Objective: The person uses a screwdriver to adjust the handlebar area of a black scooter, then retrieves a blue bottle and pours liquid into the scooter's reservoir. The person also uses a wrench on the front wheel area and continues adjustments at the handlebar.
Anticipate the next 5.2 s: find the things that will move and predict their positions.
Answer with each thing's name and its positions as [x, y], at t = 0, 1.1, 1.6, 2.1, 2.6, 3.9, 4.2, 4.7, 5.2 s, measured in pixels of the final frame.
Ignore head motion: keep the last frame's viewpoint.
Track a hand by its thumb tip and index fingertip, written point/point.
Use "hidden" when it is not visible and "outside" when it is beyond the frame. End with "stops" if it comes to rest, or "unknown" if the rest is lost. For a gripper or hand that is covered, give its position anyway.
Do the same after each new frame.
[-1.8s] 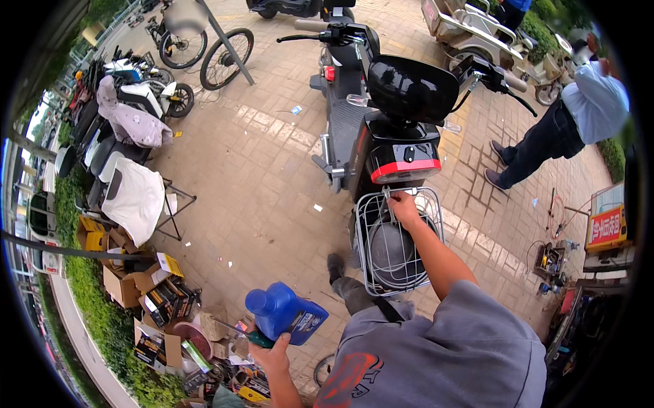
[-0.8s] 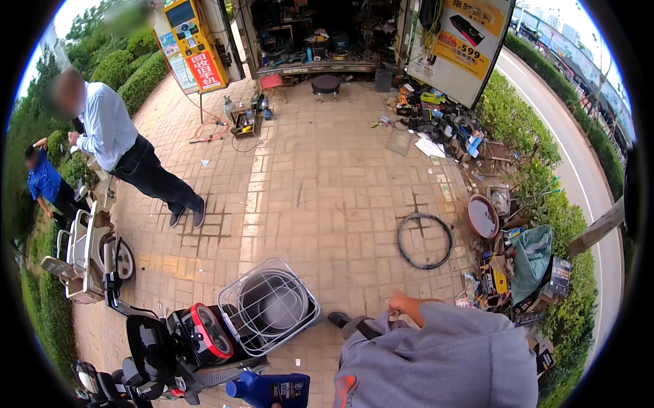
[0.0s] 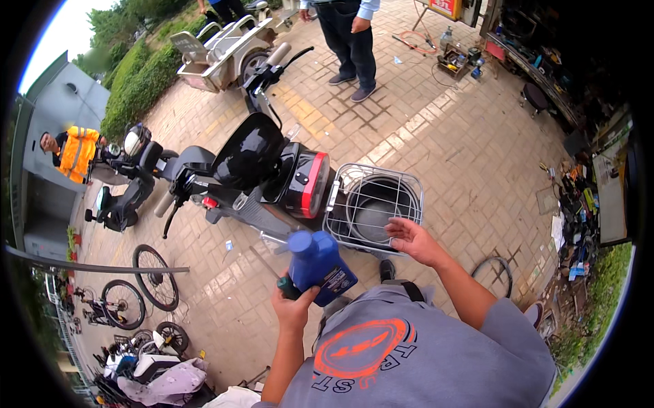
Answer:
blue plastic bottle: [321, 267] [387, 227] [413, 225] [395, 219] [318, 222] [250, 235] [247, 227] [225, 235] [219, 219]
blue bottle cap: [299, 242] [402, 198] [430, 198] [405, 196] hidden hidden hidden hidden hidden
green-handled screwdriver: [282, 282] [298, 234] [347, 213] [347, 218] hidden hidden hidden hidden hidden
left hand: [318, 288]/[295, 266] [296, 242]/[290, 237] [349, 220]/[342, 220] [346, 225]/[336, 218] [285, 222]/[278, 182] [209, 229]/[205, 208] [201, 229]/[206, 204] [188, 229]/[186, 210] [193, 190]/[183, 191]
right hand: [396, 242]/[393, 220] [377, 242]/[402, 219] [406, 237]/[428, 216] [384, 234]/[406, 210] [313, 250]/[316, 210] [249, 248]/[257, 212] [247, 245]/[251, 209] [226, 249]/[231, 212] [215, 226]/[223, 196]

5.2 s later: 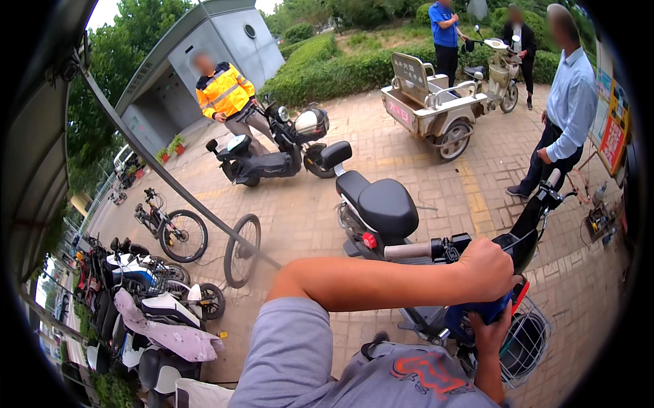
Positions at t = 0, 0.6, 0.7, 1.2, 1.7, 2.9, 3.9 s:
blue plastic bottle: [478, 313] [495, 302] [494, 303] [490, 308] [497, 304] [488, 303] [483, 303]
blue bottle cap: hidden hidden hidden hidden hidden [496, 276] [447, 242]
left hand: [509, 288]/[488, 276] [519, 279]/[498, 272] [519, 281]/[502, 270] [507, 293]/[500, 272] [518, 284]/[502, 267] [492, 290]/[488, 264] [440, 223]/[453, 230]
right hand: [470, 317]/[495, 295] [478, 306]/[506, 285] [481, 306]/[509, 284] [478, 313]/[504, 294] [484, 308]/[509, 290] [473, 316]/[500, 297] [471, 315]/[494, 294]

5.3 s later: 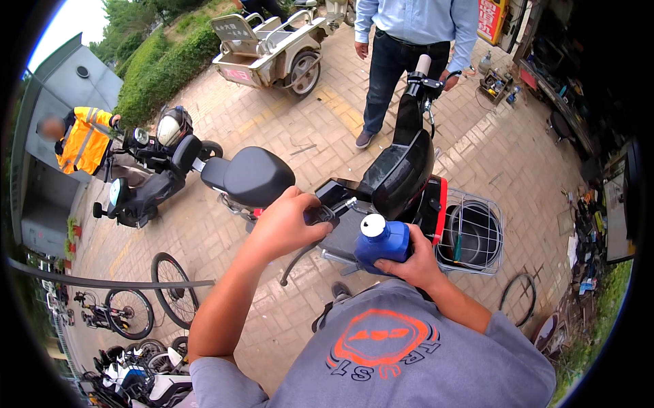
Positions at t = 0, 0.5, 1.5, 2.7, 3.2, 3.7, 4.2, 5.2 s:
blue plastic bottle: [383, 244] [379, 232] [386, 222] [380, 215] stops
blue bottle cap: hidden [310, 217] [279, 222] stops
black scooter with wire basket: [373, 199] [363, 197] [327, 199] [316, 199] stops
left hand: [327, 229]/[315, 207] [325, 232]/[316, 206] [302, 229]/[296, 205] stops
right hand: [377, 264]/[393, 228] [376, 256]/[389, 215] [388, 247]/[393, 203] [390, 241]/[386, 195] stops

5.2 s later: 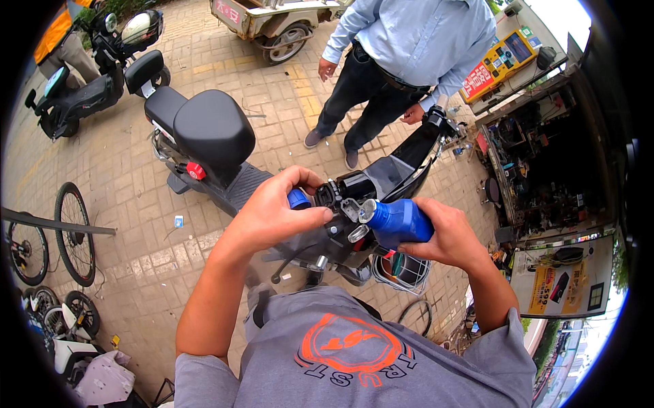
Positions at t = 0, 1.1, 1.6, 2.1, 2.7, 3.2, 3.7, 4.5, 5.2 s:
blue plastic bottle: [400, 222] [391, 236] [399, 264] [406, 270] [407, 274] [405, 273] [404, 274] [404, 275] [394, 273]
blue bottle cap: [297, 199] [296, 198] [302, 201] [314, 222] [309, 201] [324, 187] [329, 184] [310, 178] hidden
black scooter with wire basket: [358, 188] [367, 196] [400, 203] [411, 209] [402, 207] [401, 205] [399, 205] [395, 207] [367, 209]
left hand: [331, 217]/[319, 187] [327, 215]/[312, 186] [333, 213]/[316, 183] [339, 233]/[322, 206] [333, 219]/[317, 190] [345, 210]/[332, 180] [346, 207]/[338, 176] [336, 180]/[325, 162] [283, 268]/[255, 191]
right hand: [407, 247]/[412, 204] [384, 263]/[401, 219] [392, 284]/[408, 253] [401, 287]/[415, 262] [401, 290]/[417, 266] [399, 289]/[415, 265] [398, 290]/[415, 266] [397, 292]/[414, 267] [389, 291]/[405, 262]

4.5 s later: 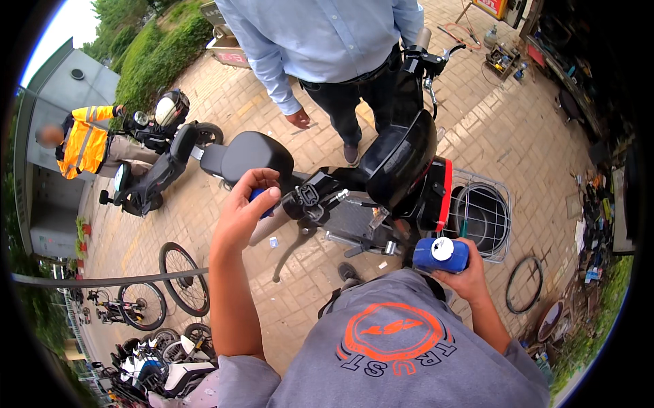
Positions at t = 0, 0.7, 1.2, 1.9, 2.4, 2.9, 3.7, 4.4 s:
blue plastic bottle: [440, 255] [424, 255] [420, 254] [421, 255] [420, 256] [431, 256] stops
left hand: [278, 194]/[279, 178] [289, 270]/[252, 215] [282, 261]/[258, 229] [282, 260]/[257, 232] [300, 211]/[296, 196] [311, 208]/[306, 190] [310, 221]/[305, 204] [314, 219]/[313, 205]
right hand: [434, 276]/[453, 242] [419, 276]/[435, 240] [414, 276]/[431, 238] [415, 276]/[432, 239] [416, 277]/[432, 242] [425, 277]/[442, 245] stops

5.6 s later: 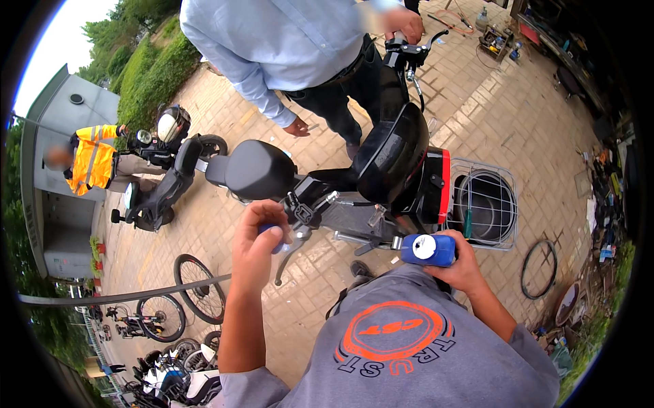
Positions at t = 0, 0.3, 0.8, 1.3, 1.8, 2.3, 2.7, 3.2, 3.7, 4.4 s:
blue plastic bottle: [427, 250] [423, 252] [429, 266] [435, 315] [474, 327] [531, 291] [536, 279] [520, 272] [511, 244] [504, 259]
blue bottle cap: [271, 238] [364, 253] hidden hidden hidden hidden hidden hidden [516, 244] [503, 259]
left hand: [278, 232]/[280, 210] [374, 263]/[362, 242] [426, 276]/[420, 255] [438, 349]/[442, 325] [461, 347]/[452, 324] [534, 304]/[540, 289] [541, 292]/[542, 269] [522, 285]/[519, 265] [504, 252]/[490, 228] [433, 190]/[418, 171]
right hand: [425, 270]/[438, 237] [420, 272]/[429, 237] [430, 282]/[434, 252] [435, 330]/[445, 302] [472, 342]/[487, 316] [528, 305]/[537, 279] [535, 292]/[541, 267] [520, 287]/[523, 261] [508, 259]/[518, 233] [507, 272]/[509, 248]

